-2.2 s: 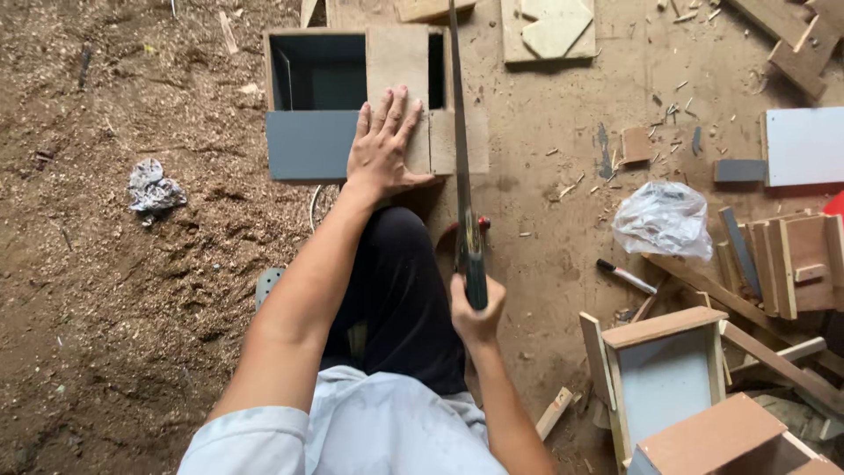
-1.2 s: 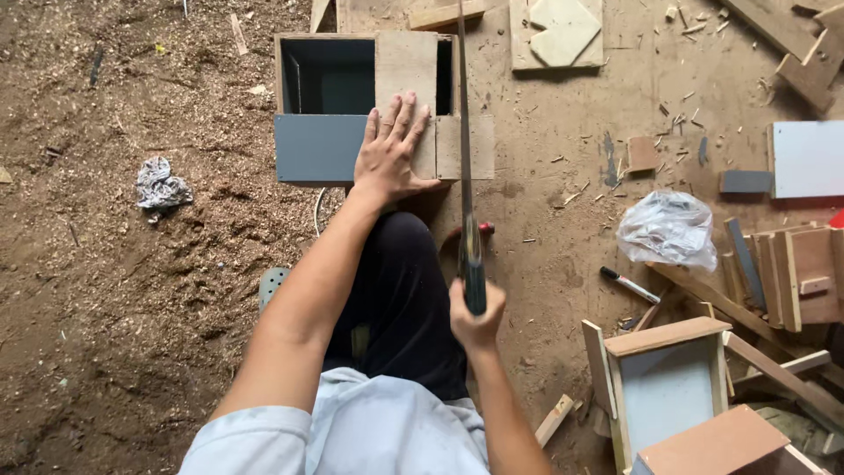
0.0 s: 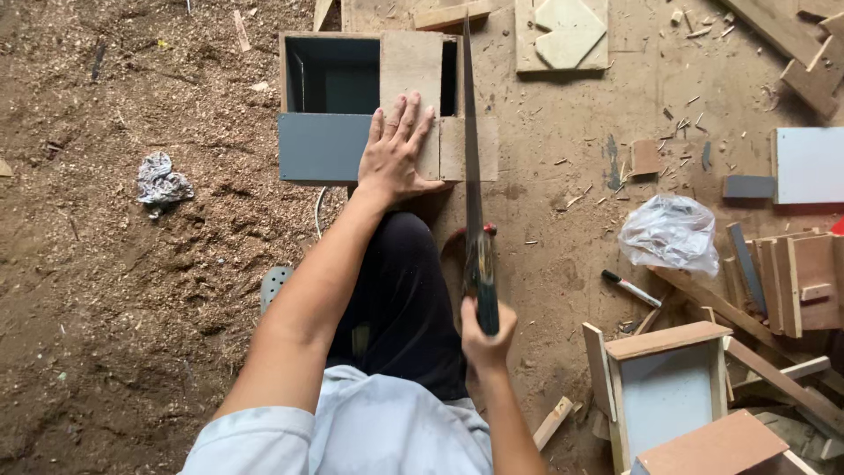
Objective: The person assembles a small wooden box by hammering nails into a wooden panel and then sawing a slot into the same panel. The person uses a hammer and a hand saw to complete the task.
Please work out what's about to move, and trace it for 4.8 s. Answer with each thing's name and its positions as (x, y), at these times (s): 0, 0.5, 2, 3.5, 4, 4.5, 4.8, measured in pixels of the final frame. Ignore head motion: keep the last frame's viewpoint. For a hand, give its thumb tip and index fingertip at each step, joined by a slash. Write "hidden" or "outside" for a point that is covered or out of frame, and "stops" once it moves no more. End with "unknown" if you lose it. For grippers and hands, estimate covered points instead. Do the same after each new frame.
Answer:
hand saw with dark green handle: (473, 205) (474, 178) (477, 172) (482, 171) (487, 156) (483, 162) (484, 249)
right hand: (466, 301)/(469, 322) (467, 267)/(472, 287) (469, 264)/(472, 286) (473, 263)/(477, 285) (484, 254)/(485, 275) (477, 251)/(478, 274) (481, 349)/(484, 365)

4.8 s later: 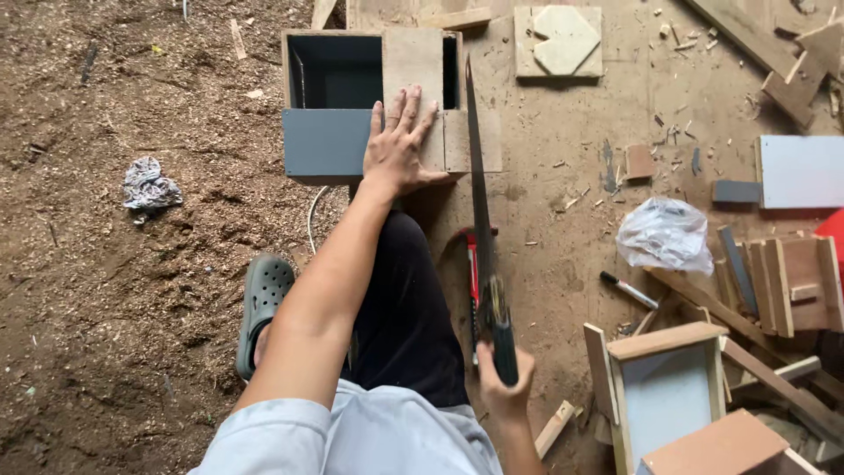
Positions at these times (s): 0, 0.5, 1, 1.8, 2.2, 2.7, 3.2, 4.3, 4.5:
hand saw with dark green handle: (484, 244) (484, 219) (480, 168) (483, 199) (491, 189) (482, 168) (482, 168) (481, 177) (484, 232)
left hand: (447, 182)/(433, 103) (445, 184)/(430, 105) (448, 181)/(426, 106) (444, 151)/(412, 89) (441, 137)/(397, 85) (442, 133)/(398, 76) (445, 135)/(384, 77) stops
right hand: (484, 343)/(487, 359) (483, 321)/(494, 342) (478, 260)/(487, 284) (472, 292)/(476, 311) (494, 277)/(494, 298) (482, 246)/(488, 270) (478, 256)/(481, 280) (484, 267)/(490, 290) (482, 319)/(487, 344)

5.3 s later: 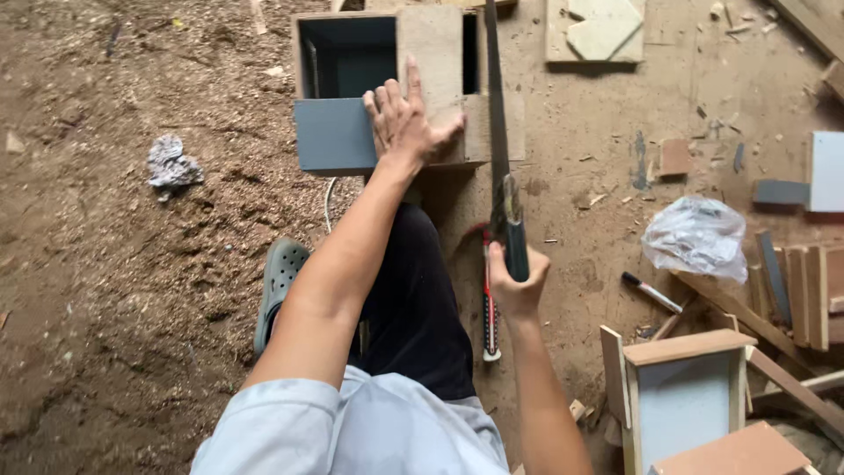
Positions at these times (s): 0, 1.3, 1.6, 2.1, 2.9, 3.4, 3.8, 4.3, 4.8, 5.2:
hand saw with dark green handle: (501, 158) (504, 182) (501, 199) (501, 253) (501, 181) (498, 197) (498, 231) (502, 200) (502, 172) (501, 164)
right hand: (497, 249)/(503, 276) (500, 269)/(506, 295) (498, 293)/(504, 319) (497, 349)/(495, 361) (493, 280)/(496, 303) (490, 299)/(496, 321) (492, 328)/(491, 351) (496, 307)/(501, 328) (491, 278)/(494, 297) (492, 256)/(499, 279)

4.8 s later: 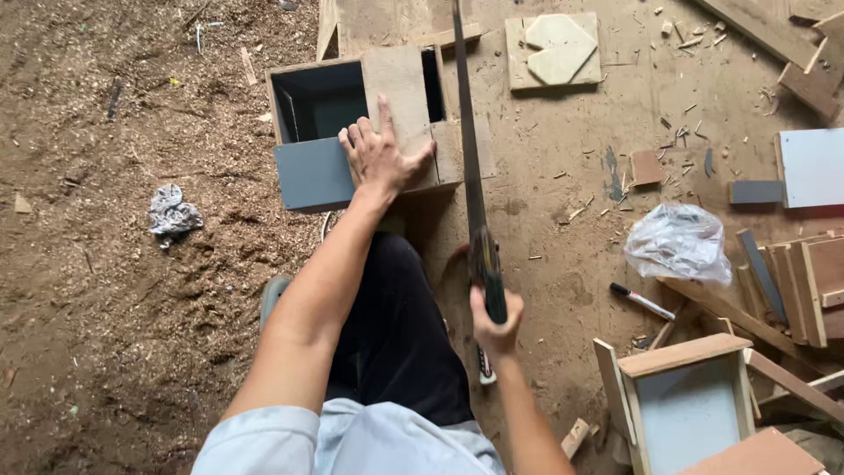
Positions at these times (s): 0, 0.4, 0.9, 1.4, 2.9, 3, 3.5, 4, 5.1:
hand saw with dark green handle: (475, 195) (474, 187) (473, 187) (481, 245) (472, 175) (476, 209) (470, 186) (471, 190) (481, 245)
left hand: (434, 149)/(376, 95) (434, 151)/(378, 98) (435, 154)/(382, 99) (435, 157)/(381, 98) (439, 156)/(377, 95) (439, 156)/(373, 94) (441, 165)/(385, 100) (443, 164)/(385, 100) (451, 167)/(395, 103)
right hand: (474, 298)/(479, 317) (474, 277)/(483, 299) (474, 284)/(481, 307) (483, 344)/(487, 368) (481, 268)/(488, 289) (483, 306)/(492, 328) (471, 277)/(475, 296) (477, 284)/(485, 308) (492, 341)/(497, 364)

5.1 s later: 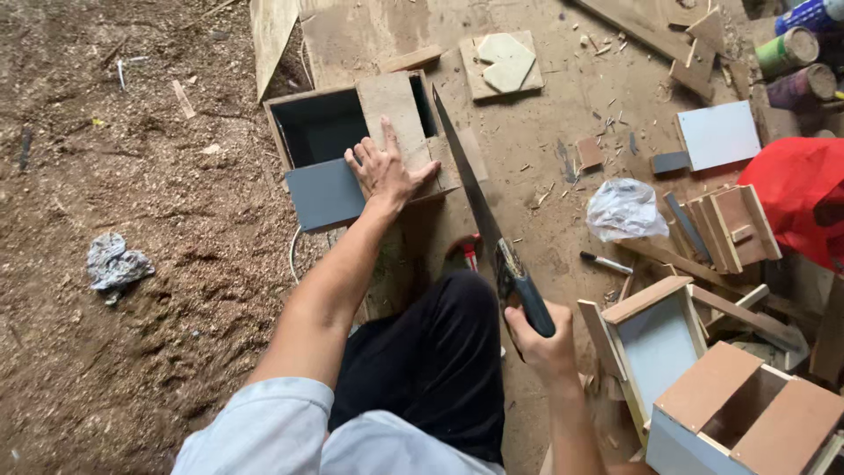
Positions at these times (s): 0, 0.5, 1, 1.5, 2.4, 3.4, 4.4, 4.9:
hand saw with dark green handle: (488, 224) (471, 171) (473, 167) (470, 162) (487, 240) (470, 168) (466, 155) (476, 212)
left hand: (438, 166)/(381, 113) (432, 168)/(377, 116) (432, 173)/(379, 116) (436, 173)/(392, 112) (437, 177)/(405, 125) (449, 206)/(433, 137) (446, 182)/(434, 139) (447, 181)/(431, 139)
right hand: (512, 306)/(522, 325) (491, 245)/(498, 262) (492, 242)/(500, 260) (480, 240)/(487, 255) (499, 317)/(509, 337) (483, 248)/(489, 265) (477, 237)/(478, 253) (487, 288)/(495, 308)

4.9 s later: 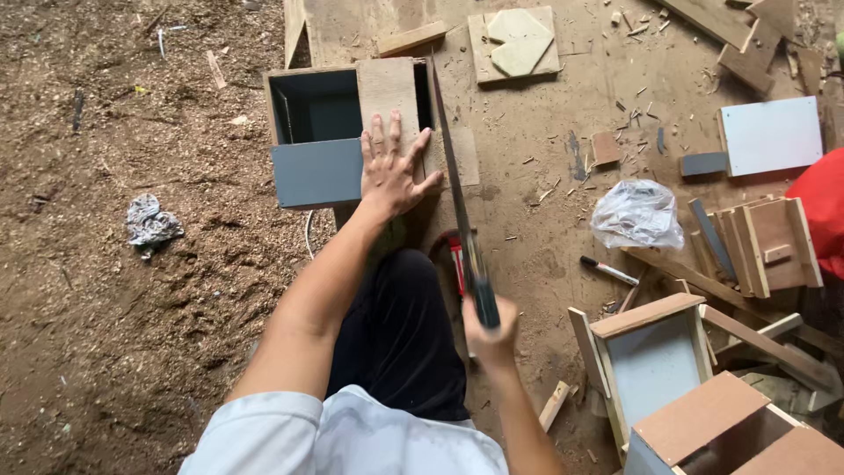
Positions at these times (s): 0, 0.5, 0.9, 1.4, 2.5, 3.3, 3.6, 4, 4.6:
hand saw with dark green handle: (462, 214) (464, 245) (460, 199) (464, 184) (457, 170) (466, 231) (464, 170) (458, 199) (465, 199)
left hand: (442, 176)/(429, 130) (440, 176)/(429, 129) (441, 175)/(430, 129) (435, 164)/(424, 117) (437, 146)/(421, 113) (443, 162)/(429, 131) (444, 163)/(431, 130) (440, 162)/(428, 128) (440, 160)/(426, 124)
right hand: (465, 295)/(472, 317) (466, 327)/(472, 347) (463, 289)/(471, 310) (474, 276)/(481, 296) (464, 256)/(469, 275) (469, 322)/(473, 338) (466, 257)/(470, 275) (458, 294)/(461, 316) (470, 290)/(473, 309)

